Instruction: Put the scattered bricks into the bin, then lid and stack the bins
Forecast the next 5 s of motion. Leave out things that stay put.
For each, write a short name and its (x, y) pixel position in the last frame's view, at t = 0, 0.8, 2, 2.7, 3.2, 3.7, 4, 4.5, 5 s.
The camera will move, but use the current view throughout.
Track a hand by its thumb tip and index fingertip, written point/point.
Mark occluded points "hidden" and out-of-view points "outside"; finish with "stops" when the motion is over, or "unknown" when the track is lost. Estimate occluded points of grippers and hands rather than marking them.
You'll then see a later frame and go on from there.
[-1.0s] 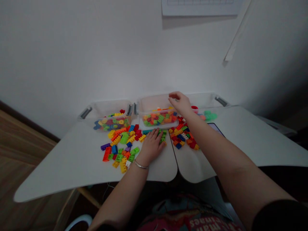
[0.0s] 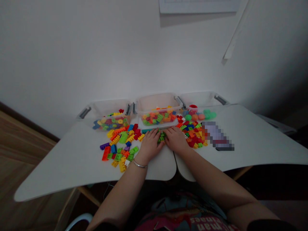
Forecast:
small yellow brick: hidden (175, 130) (165, 103) hidden hidden hidden hidden hidden hidden
small yellow brick: hidden hidden hidden hidden (165, 139) (165, 138) (166, 136) (177, 112) (169, 101)
left hand: (163, 141)/(162, 132) (163, 142)/(161, 132) (162, 142)/(161, 132) (155, 138)/(155, 131) (156, 138)/(156, 131) (160, 141)/(160, 136) (161, 142)/(161, 138) (161, 141)/(163, 138) (162, 143)/(164, 139)
right hand: (166, 137)/(163, 133) (169, 129)/(167, 124) (163, 104)/(163, 103) (159, 144)/(158, 137) (164, 144)/(164, 138) (163, 143)/(166, 140) (165, 138)/(166, 134) (177, 111)/(177, 110) (169, 102)/(168, 100)

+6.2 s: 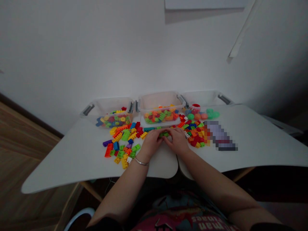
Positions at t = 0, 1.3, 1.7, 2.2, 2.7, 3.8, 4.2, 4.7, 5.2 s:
small lime green brick: (166, 134) (166, 99) hidden hidden hidden hidden hidden hidden hidden
small lime green brick: hidden hidden hidden hidden (164, 133) (157, 98) (156, 102) (154, 107) (154, 107)
left hand: (161, 137)/(165, 130) (162, 137)/(163, 132) (163, 137)/(162, 132) (155, 132)/(155, 131) (156, 131)/(158, 133) (157, 136)/(157, 129) (159, 137)/(158, 130) stops
right hand: (164, 136)/(165, 130) (166, 100)/(167, 98) (170, 96)/(168, 95) (161, 139)/(152, 132) (161, 135)/(159, 132) (156, 99)/(158, 98) (156, 102)/(158, 102) (160, 111)/(158, 110) (164, 138)/(166, 135)

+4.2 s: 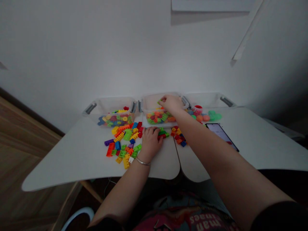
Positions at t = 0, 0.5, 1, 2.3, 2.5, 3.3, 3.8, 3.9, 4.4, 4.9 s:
small lime green brick: hidden hidden hidden (162, 95) (159, 103) (164, 107) (164, 107) (164, 107) hidden hidden
long red brick: (163, 136) (163, 136) (163, 136) (163, 136) (163, 136) (163, 136) (163, 136) (163, 136) (165, 135) (165, 129)
long green brick: (165, 133) (165, 133) (165, 133) (165, 133) (165, 133) (165, 133) (166, 134) (166, 134) (168, 135) (174, 129)
left hand: (161, 137)/(161, 130) (162, 138)/(160, 132) (161, 138)/(160, 133) (165, 139)/(165, 135) (165, 139)/(166, 136) (162, 136)/(160, 134) (163, 137)/(160, 135) (163, 137)/(160, 134) (165, 138)/(163, 134) (161, 132)/(159, 128)
right hand: (159, 102)/(161, 102) (164, 111)/(162, 110) (166, 138)/(168, 135) (161, 96)/(161, 93) (157, 104)/(156, 102) (165, 127)/(164, 124) (165, 137)/(168, 133) (165, 137)/(168, 133) (168, 137)/(166, 133) (171, 131)/(172, 126)

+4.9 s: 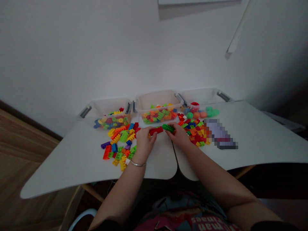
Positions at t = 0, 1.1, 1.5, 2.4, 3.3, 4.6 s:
long red brick: (155, 131) (150, 103) hidden hidden hidden hidden
long green brick: (168, 128) (165, 134) (164, 133) (168, 128) (172, 91) hidden
long teal brick: (147, 129) (147, 129) (147, 129) hidden (154, 131) (153, 127)
left hand: (155, 133)/(154, 129) (148, 105)/(148, 102) (146, 100)/(146, 97) (152, 133)/(151, 130) (153, 134)/(155, 129) (154, 130)/(153, 123)
right hand: (166, 131)/(166, 126) (164, 136)/(162, 131) (164, 136)/(162, 131) (167, 130)/(167, 126) (172, 95)/(173, 90) (158, 134)/(155, 127)

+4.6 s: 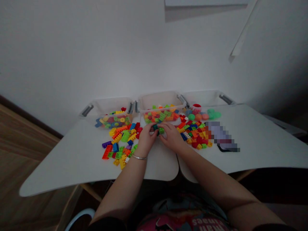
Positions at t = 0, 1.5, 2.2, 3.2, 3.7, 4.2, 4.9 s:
long teal brick: (155, 128) (180, 94) (162, 104) (165, 104) stops
left hand: (157, 131)/(156, 124) (160, 137)/(164, 132) (160, 137)/(164, 136) (162, 137)/(166, 131) (163, 137)/(167, 132) (165, 139)/(171, 133) (175, 149)/(179, 139)
right hand: (161, 134)/(158, 127) (180, 99)/(182, 92) (167, 104)/(164, 103) (180, 125)/(182, 116) (178, 124)/(181, 116) (174, 122)/(179, 115) (178, 126)/(181, 123)

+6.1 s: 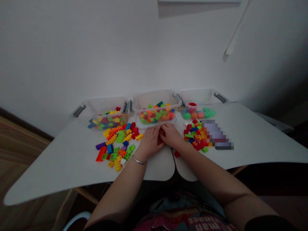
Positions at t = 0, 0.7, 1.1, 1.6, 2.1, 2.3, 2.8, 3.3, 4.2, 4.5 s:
bunch of red, yellow and blue bricks: (162, 133) (172, 142) (170, 142) (166, 138) stops
long orange brick: hidden (172, 131) (169, 132) (164, 130) stops
bunch of mixed-color bricks: (197, 135) (197, 135) (197, 135) (197, 135) (197, 135) (197, 135) (191, 134) (179, 140) stops
left hand: (163, 142)/(161, 126) (175, 159)/(177, 139) (180, 165)/(184, 152) (172, 153)/(173, 150) (163, 142)/(165, 136) (166, 144)/(170, 136) stops
right hand: (161, 133)/(159, 130) (174, 135)/(172, 127) (172, 134)/(169, 127) (171, 130)/(167, 129) (169, 129)/(165, 128) (173, 129)/(170, 126) (185, 132)/(191, 124) (173, 133)/(177, 124) (176, 129)/(177, 124) (181, 133)/(183, 125)

